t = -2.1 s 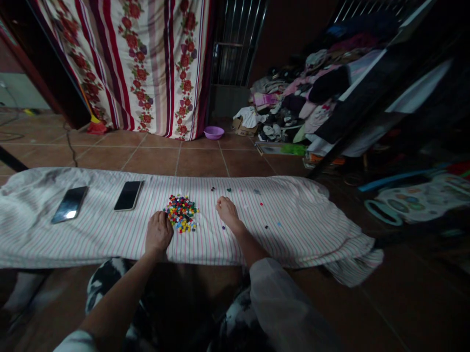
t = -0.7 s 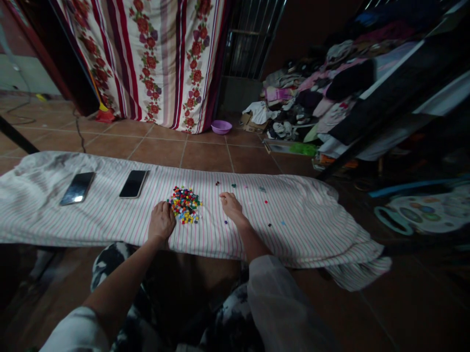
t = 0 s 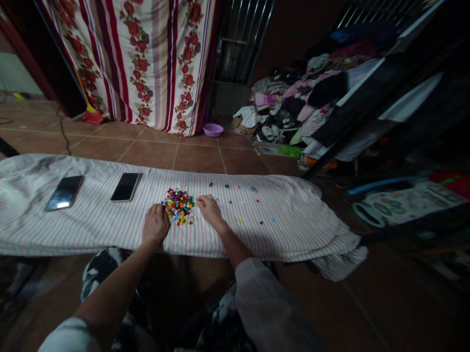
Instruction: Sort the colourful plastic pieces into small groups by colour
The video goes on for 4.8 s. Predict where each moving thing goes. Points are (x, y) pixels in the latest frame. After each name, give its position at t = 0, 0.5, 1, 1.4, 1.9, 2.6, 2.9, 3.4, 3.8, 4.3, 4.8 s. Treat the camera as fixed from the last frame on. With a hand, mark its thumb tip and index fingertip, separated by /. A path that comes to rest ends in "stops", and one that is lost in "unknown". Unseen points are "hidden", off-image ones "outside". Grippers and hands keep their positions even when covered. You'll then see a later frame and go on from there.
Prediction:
yellow plastic piece: hidden (196, 205) (195, 205) (197, 203) (230, 206) (238, 219) (236, 220) (238, 220) (239, 221) stops
right hand: (200, 203)/(197, 202) (197, 206)/(194, 206) (198, 207)/(195, 207) (199, 206)/(196, 205) (234, 209)/(228, 207) (238, 220)/(235, 219) (237, 220)/(234, 221) (238, 220)/(234, 218) (229, 221)/(225, 217) (191, 224)/(190, 223) (194, 225)/(192, 224)

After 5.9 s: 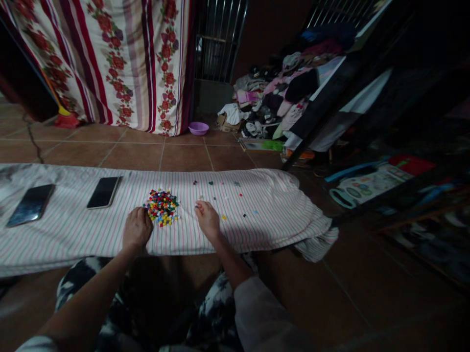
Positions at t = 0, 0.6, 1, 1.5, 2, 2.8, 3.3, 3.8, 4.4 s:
dark grey plastic piece: (197, 204) (215, 199) stops
right hand: (197, 209)/(194, 204) (216, 202)/(214, 198) (214, 203)/(214, 198) (215, 202)/(213, 198) (218, 201)/(213, 196) (185, 212)/(181, 212) (175, 216)/(170, 216) (170, 213)/(166, 212) (173, 208)/(168, 207)

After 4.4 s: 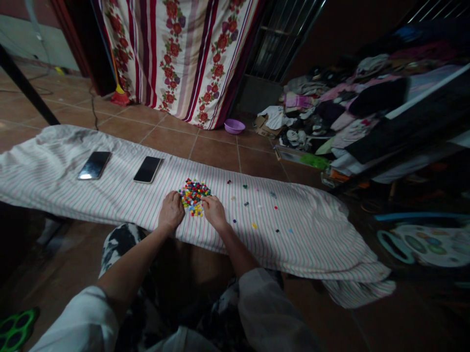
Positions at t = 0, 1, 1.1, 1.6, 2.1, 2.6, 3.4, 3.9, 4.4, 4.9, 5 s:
purple plastic piece: hidden hidden hidden hidden hidden (193, 184) (200, 199) (232, 219) stops
right hand: (205, 202)/(200, 199) (199, 204)/(196, 201) (197, 204)/(195, 201) (197, 203)/(194, 201) (196, 193)/(193, 193) (194, 186)/(190, 186) (205, 202)/(199, 198) (234, 222)/(230, 218) stops

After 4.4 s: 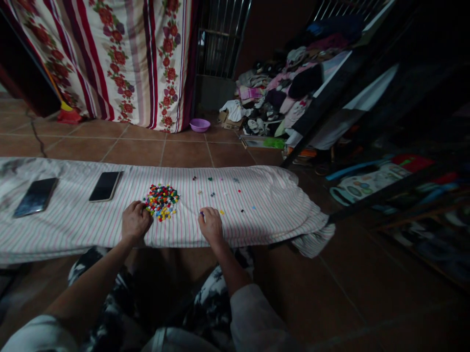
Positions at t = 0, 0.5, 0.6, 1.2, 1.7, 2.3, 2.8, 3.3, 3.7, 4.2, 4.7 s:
yellow plastic piece: hidden hidden hidden hidden hidden hidden hidden (175, 212) (175, 211) (201, 205) (221, 214)
right hand: (202, 215)/(198, 214) (201, 214)/(199, 212) (202, 214)/(198, 213) (202, 214)/(199, 211) (201, 213)/(199, 210) (186, 211)/(182, 208) (177, 213)/(174, 211) (178, 214)/(174, 211) (176, 213)/(172, 211) (202, 209)/(197, 205) (224, 216)/(220, 213)

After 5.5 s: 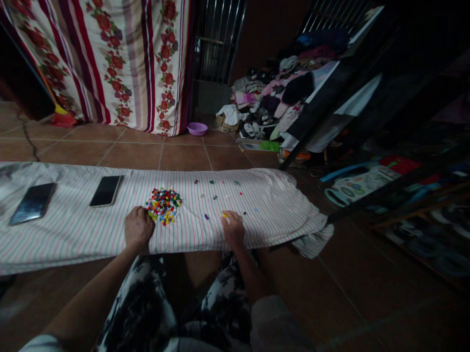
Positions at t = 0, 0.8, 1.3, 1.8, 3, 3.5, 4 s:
grey-blue plastic piece: hidden hidden hidden (175, 208) (180, 204) (206, 199) (239, 186)
right hand: (225, 218)/(222, 214) (208, 216)/(203, 213) (179, 212)/(173, 211) (180, 211)/(174, 210) (182, 208)/(179, 206) (207, 199)/(205, 198) (239, 189)/(237, 187)

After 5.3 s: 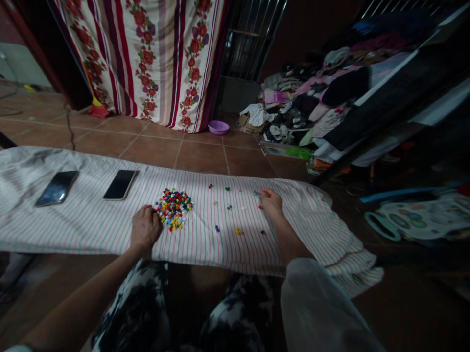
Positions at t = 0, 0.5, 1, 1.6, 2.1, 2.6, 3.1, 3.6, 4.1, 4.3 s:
white plastic piece: hidden hidden (185, 217) (187, 215) (190, 214) (191, 213) (213, 206) (242, 210) stops

